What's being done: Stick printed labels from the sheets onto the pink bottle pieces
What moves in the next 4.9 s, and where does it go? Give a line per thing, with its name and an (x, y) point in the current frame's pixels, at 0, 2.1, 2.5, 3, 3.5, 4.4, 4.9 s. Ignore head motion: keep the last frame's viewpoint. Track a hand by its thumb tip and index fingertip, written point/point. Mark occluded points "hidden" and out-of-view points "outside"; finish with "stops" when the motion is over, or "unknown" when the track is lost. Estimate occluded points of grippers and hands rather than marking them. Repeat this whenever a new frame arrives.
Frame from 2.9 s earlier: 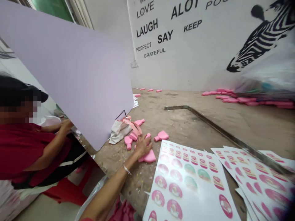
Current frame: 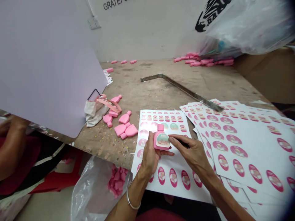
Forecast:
pink bottle piece: (120, 130) (120, 130) (119, 124) (155, 150) (157, 127) (156, 125) (159, 128)
black tweezers: (181, 142) (170, 143) (174, 148) (168, 149) (175, 125) (182, 123) (176, 132)
green oval label: hidden (164, 126) (164, 126) (164, 126) (164, 126) (167, 121) (159, 130)
left hand: (152, 130)/(165, 134) (117, 159)/(116, 157) (125, 133)/(127, 128) (148, 147)/(149, 138) (163, 123)/(159, 122) (157, 119)/(159, 122) (149, 120)/(163, 125)
right hand: (169, 139)/(168, 136) (161, 145)/(163, 138) (166, 147)/(166, 147) (160, 144)/(160, 154) (173, 123)/(173, 124) (173, 121)/(176, 123) (166, 127)/(164, 126)

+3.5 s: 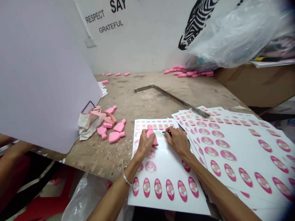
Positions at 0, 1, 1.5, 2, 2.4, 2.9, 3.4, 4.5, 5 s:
pink bottle piece: (115, 136) (115, 136) (115, 136) (115, 136) (115, 136) (115, 136) (127, 132) (160, 145) (161, 144)
black tweezers: (168, 133) (174, 131) (168, 140) (168, 139) (164, 131) (163, 148) (184, 134) (176, 143) (175, 145)
green oval label: (159, 134) (160, 130) (153, 139) (152, 139) (152, 143) hidden hidden hidden hidden
left hand: (156, 132)/(152, 131) (150, 128)/(152, 131) (142, 130)/(156, 134) (143, 130)/(156, 134) (160, 146)/(157, 140) (102, 190)/(103, 172) (131, 134)/(131, 135) (166, 141)/(164, 141) (164, 140)/(163, 140)
right hand: (166, 131)/(166, 132) (165, 129)/(168, 132) (158, 136)/(157, 136) (158, 136)/(157, 135) (152, 139)/(157, 125) (155, 150)/(156, 144) (180, 132)/(181, 135) (174, 142)/(175, 145) (171, 144)/(175, 145)

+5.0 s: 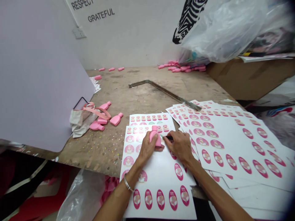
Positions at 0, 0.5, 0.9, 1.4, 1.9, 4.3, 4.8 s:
pink bottle piece: (155, 137) (154, 135) (155, 135) (154, 135) (138, 167) hidden hidden
pink bottle piece: (116, 120) (116, 120) (116, 120) (116, 120) (116, 120) (148, 151) (161, 154)
black tweezers: (169, 138) (182, 134) (173, 138) (171, 138) (166, 132) (266, 126) (178, 149)
printed label sheet: (157, 169) (157, 169) (157, 169) (157, 169) (157, 169) (235, 151) (229, 150)
green oval label: hidden (166, 130) (157, 135) (155, 136) (139, 169) hidden hidden
left hand: (159, 133)/(158, 134) (148, 128)/(157, 133) (145, 128)/(160, 130) (149, 129)/(159, 131) (143, 177)/(145, 164) (150, 148)/(149, 147) (166, 151)/(164, 149)
right hand: (165, 136)/(169, 138) (171, 131)/(173, 132) (164, 135)/(162, 133) (162, 135)/(162, 132) (153, 141)/(158, 127) (246, 122)/(255, 125) (176, 149)/(176, 148)

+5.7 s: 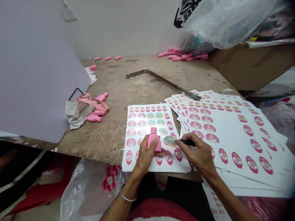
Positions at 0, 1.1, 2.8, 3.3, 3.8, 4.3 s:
pink bottle piece: (94, 117) (94, 117) (105, 133) (143, 136) (145, 145) (144, 145)
black tweezers: (187, 142) (172, 142) hidden (167, 132) (164, 142) (164, 144)
green oval label: (170, 142) (155, 143) hidden hidden hidden hidden
left hand: (158, 138)/(159, 137) (158, 142)/(157, 138) (104, 132)/(108, 131) (145, 130)/(147, 132) (147, 140)/(149, 141) (147, 140)/(149, 142)
right hand: (176, 140)/(181, 142) (163, 141)/(165, 136) unknown

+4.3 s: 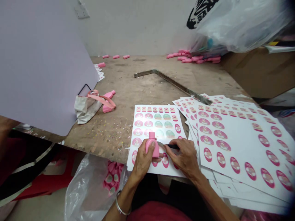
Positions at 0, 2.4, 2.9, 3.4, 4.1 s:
pink bottle piece: (153, 146) (137, 157) hidden hidden hidden
pink bottle piece: (108, 108) (108, 108) (108, 108) (104, 112) (155, 137)
black tweezers: (172, 146) (153, 145) (165, 144) (175, 142) (170, 132)
green oval label: (161, 147) (146, 156) hidden hidden hidden
left hand: (156, 141)/(157, 143) (134, 151)/(138, 146) (95, 132)/(98, 134) (110, 116)/(106, 116) (159, 133)/(157, 134)
right hand: (167, 145)/(171, 146) (144, 149)/(150, 131) unknown

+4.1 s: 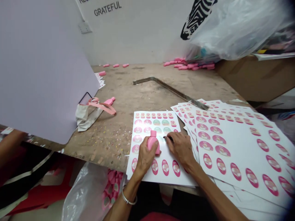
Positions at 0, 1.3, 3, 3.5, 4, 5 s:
pink bottle piece: (109, 102) (109, 102) (109, 102) (106, 103) (131, 137) (165, 142)
black tweezers: (169, 138) (180, 140) (137, 116) (111, 102) (139, 130) (179, 138)
left hand: (158, 140)/(155, 140) (143, 136)/(153, 139) unknown
right hand: (167, 137)/(168, 138) (168, 138)/(172, 138) (131, 119)/(134, 119) (112, 102)/(109, 100) (140, 127)/(135, 130) (179, 138)/(179, 138)

